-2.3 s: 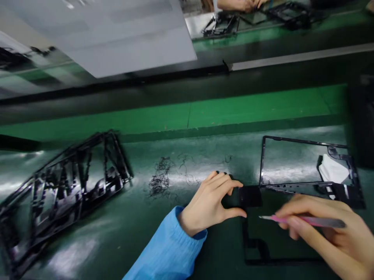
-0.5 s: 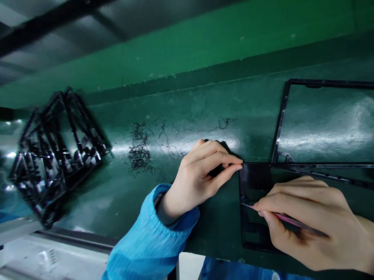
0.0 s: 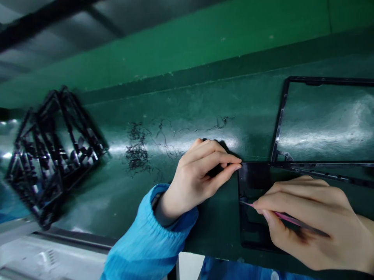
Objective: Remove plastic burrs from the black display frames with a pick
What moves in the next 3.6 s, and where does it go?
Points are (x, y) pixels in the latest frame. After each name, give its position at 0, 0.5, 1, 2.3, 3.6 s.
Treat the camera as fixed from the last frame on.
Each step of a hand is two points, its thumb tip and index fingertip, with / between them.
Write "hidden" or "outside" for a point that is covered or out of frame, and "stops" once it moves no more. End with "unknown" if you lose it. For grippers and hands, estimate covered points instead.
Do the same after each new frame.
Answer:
black plastic display frame: (309, 210) (308, 210) (309, 210) (310, 212) (330, 213)
pink tweezer pick: (285, 218) (285, 218) (285, 222) (290, 219) (287, 250)
left hand: (239, 165)/(241, 163) (239, 164)/(242, 163) (240, 165)/(242, 164) (237, 162)/(239, 161) (235, 198)/(241, 210)
right hand: (271, 205)/(257, 221) (271, 205)/(258, 220) (270, 205)/(256, 221) (272, 201)/(269, 221) (258, 215)/(243, 193)

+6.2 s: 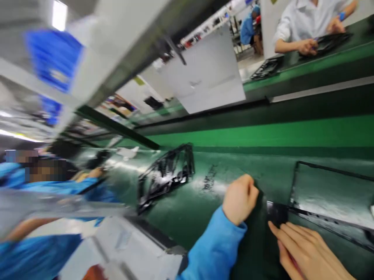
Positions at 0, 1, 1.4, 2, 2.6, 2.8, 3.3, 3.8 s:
black plastic display frame: (321, 253) (335, 270) (334, 266) (334, 268) (333, 267) (331, 266) (262, 238) (318, 273)
pink tweezer pick: hidden hidden hidden hidden hidden (304, 238) outside outside
black plastic display frame: (338, 201) (338, 201) (338, 201) (338, 201) (338, 201) (338, 201) (338, 201) (370, 219)
left hand: (252, 186)/(253, 191) (259, 198)/(264, 192) (272, 212)/(271, 207) (271, 211)/(270, 206) (272, 209)/(271, 206) (271, 205)/(270, 207) (217, 221)/(221, 219) (270, 184)/(265, 176)
right hand: (292, 243)/(271, 230) (285, 252)/(269, 231) (285, 250)/(271, 237) (282, 254)/(270, 236) (281, 254)/(268, 238) (319, 247)/(290, 230) (354, 207)/(343, 204) outside

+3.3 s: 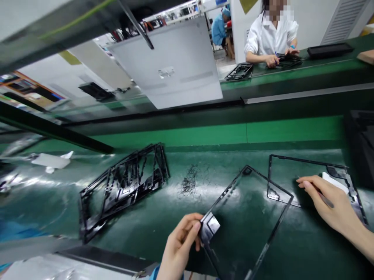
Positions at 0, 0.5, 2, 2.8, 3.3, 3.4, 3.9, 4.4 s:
black plastic display frame: (245, 226) (288, 239) (260, 208) (256, 203) stops
pink tweezer pick: (320, 194) (339, 192) (289, 184) (254, 210) (252, 205) (252, 206) (252, 210) (252, 209)
black plastic display frame: (310, 187) (314, 191) (321, 201) stops
left hand: (201, 221)/(204, 219) (249, 176)/(244, 170) (232, 174)/(229, 169) stops
right hand: (306, 184)/(300, 183) (327, 187)/(322, 184) (260, 193)/(256, 196) (240, 209)/(238, 211) (240, 205)/(237, 209) (240, 206)/(236, 210) (240, 209)/(234, 212) (242, 209)/(238, 211)

